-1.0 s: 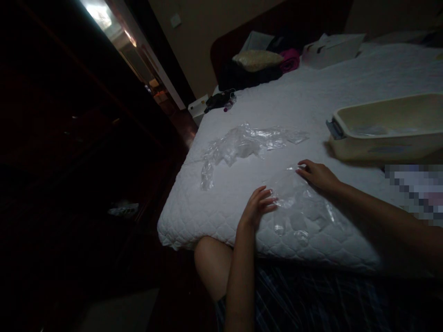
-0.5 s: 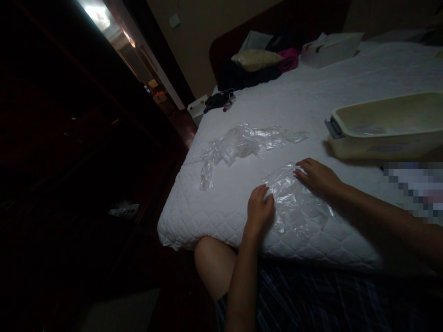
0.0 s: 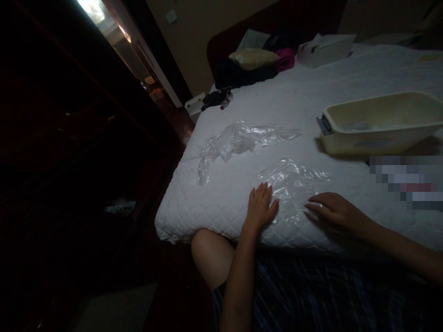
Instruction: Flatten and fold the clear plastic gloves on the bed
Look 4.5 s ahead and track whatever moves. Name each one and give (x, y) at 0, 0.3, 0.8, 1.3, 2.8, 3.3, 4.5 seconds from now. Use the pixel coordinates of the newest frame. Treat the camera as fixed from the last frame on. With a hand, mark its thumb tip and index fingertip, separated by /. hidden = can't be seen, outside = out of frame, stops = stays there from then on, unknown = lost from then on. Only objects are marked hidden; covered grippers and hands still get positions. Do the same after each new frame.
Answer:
left hand: (277, 201)/(272, 188) (278, 203)/(273, 189) (278, 204)/(274, 190) (278, 204)/(274, 190) (267, 185)/(266, 176) (267, 186)/(263, 176) (261, 206)/(269, 202)
right hand: (318, 211)/(307, 206) (324, 216)/(313, 215) (327, 230)/(317, 225) (299, 192)/(293, 180) (298, 190)/(296, 176) (311, 181)/(306, 174) (334, 174)/(330, 169)

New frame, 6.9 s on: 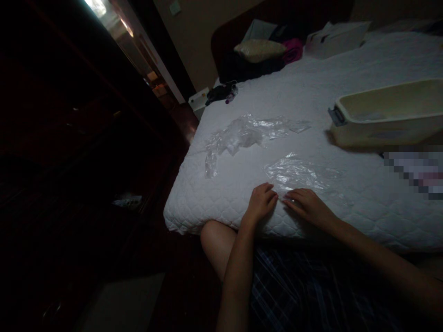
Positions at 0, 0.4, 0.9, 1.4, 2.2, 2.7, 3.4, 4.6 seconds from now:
right hand: (285, 202)/(284, 200) (289, 193)/(289, 197) (291, 193)/(294, 188) (292, 190)/(299, 185) (288, 186)/(288, 186) (292, 192)/(289, 193) (298, 211)/(288, 209) (293, 203)/(290, 203)

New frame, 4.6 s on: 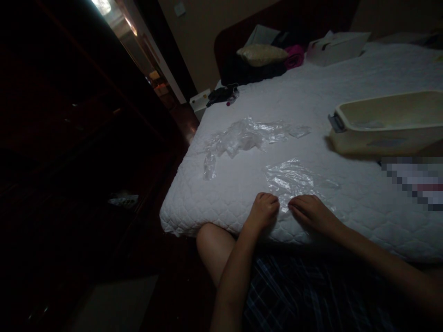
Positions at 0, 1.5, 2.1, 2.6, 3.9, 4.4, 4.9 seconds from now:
left hand: (279, 208)/(280, 207) (280, 208)/(279, 208) (280, 208)/(280, 207) (282, 208)/(283, 204) (287, 209)/(288, 205) (292, 211)/(291, 209) (292, 213)/(293, 207)
right hand: (292, 208)/(288, 208) (292, 214)/(284, 212) (289, 197)/(286, 192) (288, 197)/(286, 196) (306, 200)/(300, 197) (316, 211)/(303, 207) (311, 210)/(303, 207)

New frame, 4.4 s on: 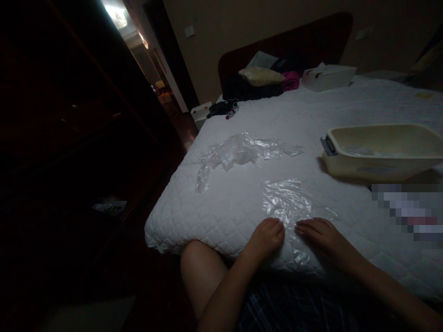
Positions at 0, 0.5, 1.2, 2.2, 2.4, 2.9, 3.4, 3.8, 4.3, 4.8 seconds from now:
left hand: (284, 234)/(283, 231) (283, 235)/(285, 229) (284, 236)/(286, 231) (285, 234)/(287, 229) (282, 233)/(285, 226) (282, 234)/(283, 228) (281, 233)/(283, 227) (281, 233)/(284, 226) (282, 232)/(285, 222) (292, 237)/(295, 226)
right hand: (308, 235)/(295, 230) (303, 234)/(296, 230) (293, 217)/(298, 219) (289, 220)/(291, 220) (291, 221)/(290, 219) (288, 230)/(282, 217) (288, 233)/(282, 215) (314, 227)/(305, 216) (323, 236)/(312, 226) (326, 237)/(312, 230)

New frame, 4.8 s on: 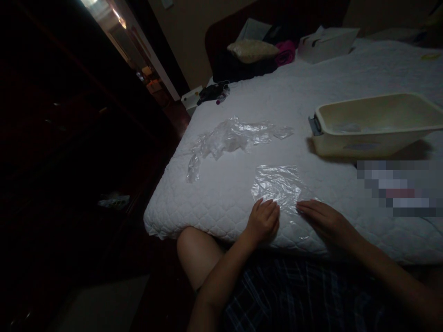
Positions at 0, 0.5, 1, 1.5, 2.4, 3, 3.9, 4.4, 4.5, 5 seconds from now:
left hand: (277, 218)/(280, 208) (281, 220)/(284, 212) (281, 221)/(284, 215) (280, 221)/(284, 216) (281, 223)/(284, 219) (281, 222)/(282, 212) (281, 221)/(280, 206) (281, 221)/(281, 205) stops
right hand: (307, 215)/(295, 210) (295, 209)/(289, 207) (289, 204)/(288, 202) (288, 202)/(286, 201) (289, 203)/(288, 200) (294, 200)/(291, 195) (289, 209)/(279, 203) (288, 209)/(285, 205) (289, 209)/(285, 205) (305, 199)/(296, 193)

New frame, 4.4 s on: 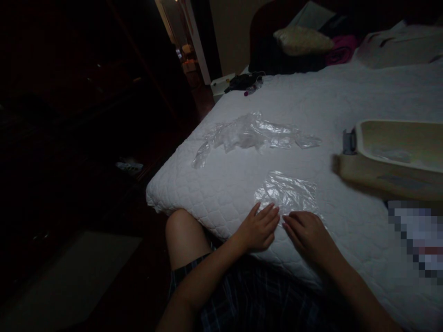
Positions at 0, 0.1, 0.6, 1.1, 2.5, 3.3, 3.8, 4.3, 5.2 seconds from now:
left hand: (273, 234)/(280, 218) (274, 233)/(280, 217) (272, 233)/(281, 216) (285, 241)/(291, 225) (287, 242)/(292, 229) (287, 243)/(293, 228) (287, 243)/(293, 227) (287, 241)/(293, 225) (261, 212)/(264, 202)
right hand: (285, 225)/(283, 219) (286, 225)/(284, 219) (308, 221)/(300, 211) (334, 221)/(325, 214) (324, 218)/(322, 220) (309, 218)/(302, 212) (304, 222)/(295, 215) (300, 222)/(294, 216) (304, 231)/(309, 234)

